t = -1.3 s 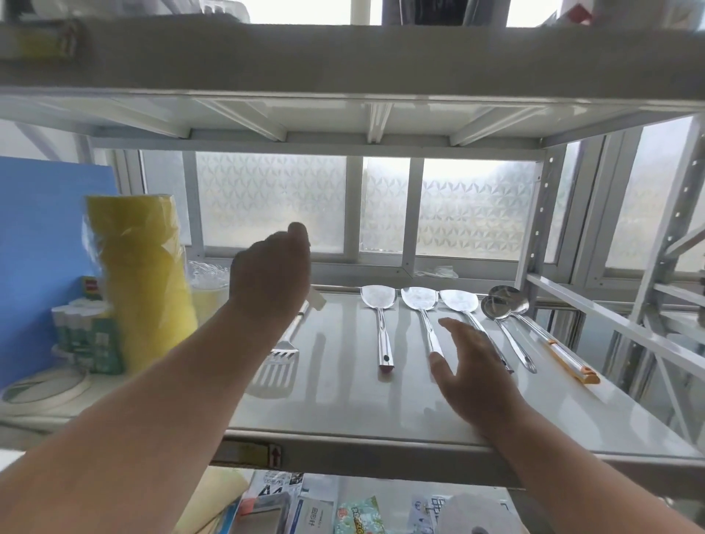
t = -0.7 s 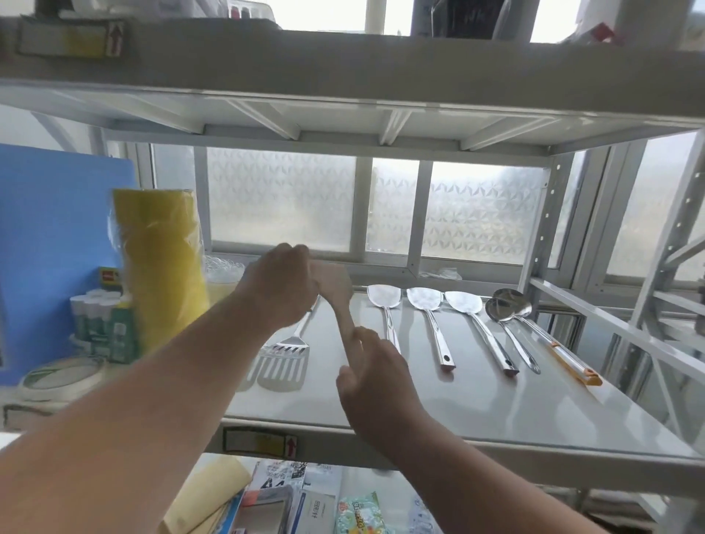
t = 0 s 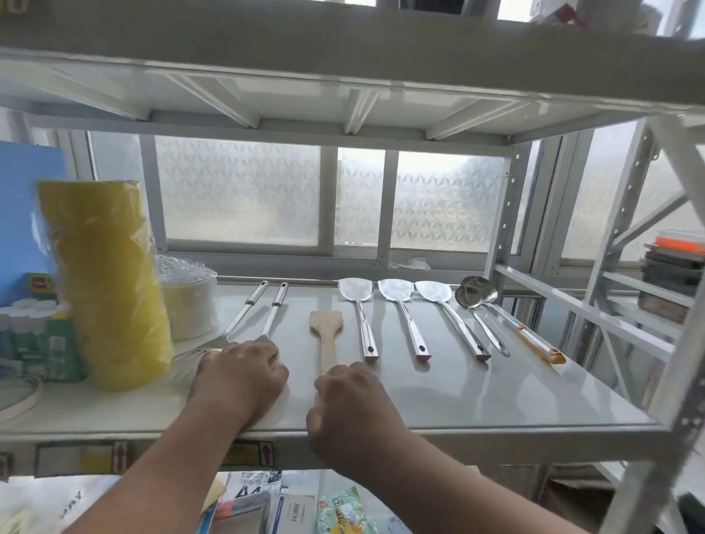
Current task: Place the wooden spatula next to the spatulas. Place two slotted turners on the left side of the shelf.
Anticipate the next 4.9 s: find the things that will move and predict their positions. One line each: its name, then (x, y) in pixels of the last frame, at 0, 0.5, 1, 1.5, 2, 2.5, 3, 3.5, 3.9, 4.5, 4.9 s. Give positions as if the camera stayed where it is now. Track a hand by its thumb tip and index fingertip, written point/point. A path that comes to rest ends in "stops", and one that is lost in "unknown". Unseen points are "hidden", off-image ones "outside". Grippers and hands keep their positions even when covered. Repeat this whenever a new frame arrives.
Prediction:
wooden spatula: (327, 347) (322, 328) (323, 316) stops
metal slotted turner: (271, 319) (271, 319) (271, 319) (271, 319) (287, 320) (343, 288) (312, 303) (296, 330) (282, 335) (261, 349) (271, 331)
metal slotted turner: (238, 319) (238, 319) (238, 319) (238, 321) (266, 317) (309, 310) (285, 305) (273, 343) (239, 333) (237, 348) (236, 327)
left hand: (278, 359)/(272, 364) (276, 362)/(266, 371) (274, 362)/(265, 371) (243, 359)/(248, 349) (223, 321)/(243, 324) (335, 220)/(321, 225) (314, 125)/(296, 241) (306, 386)/(301, 426) (260, 371)/(269, 379) (245, 387)/(251, 367) (238, 367)/(237, 353)
right hand: (321, 407)/(327, 410) (322, 369)/(314, 375) (324, 350)/(314, 354) (325, 360)/(318, 357) (315, 379)/(311, 335) (272, 354)/(307, 310) (253, 351)/(253, 351) (260, 361)/(259, 375) (270, 353)/(267, 366) (246, 429)/(238, 390) (256, 372)/(259, 369)

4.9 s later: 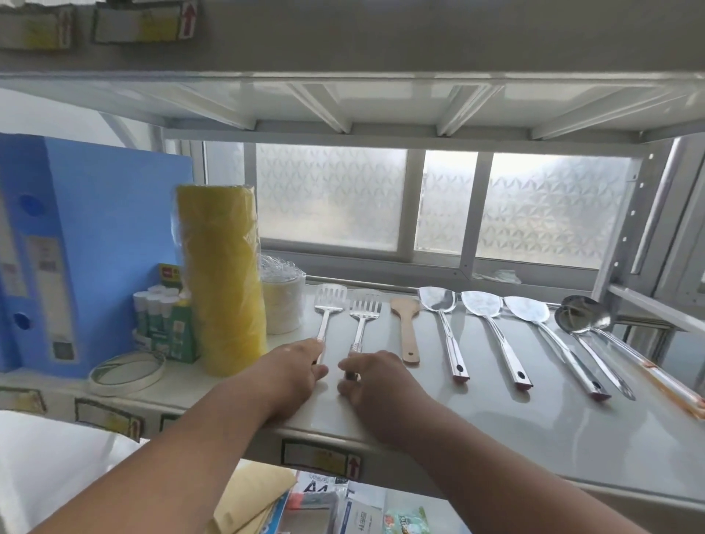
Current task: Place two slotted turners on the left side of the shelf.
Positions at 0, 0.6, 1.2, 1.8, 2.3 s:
metal slotted turner: (358, 336) (365, 321) stops
left hand: (324, 368)/(322, 353) (326, 348)/(328, 339) (327, 344)/(327, 329) (324, 348)/(328, 337) (323, 348)/(327, 334)
right hand: (343, 376)/(344, 372) (357, 356)/(350, 351) (367, 347)/(370, 349) (373, 355)/(382, 362) (369, 355)/(381, 357)

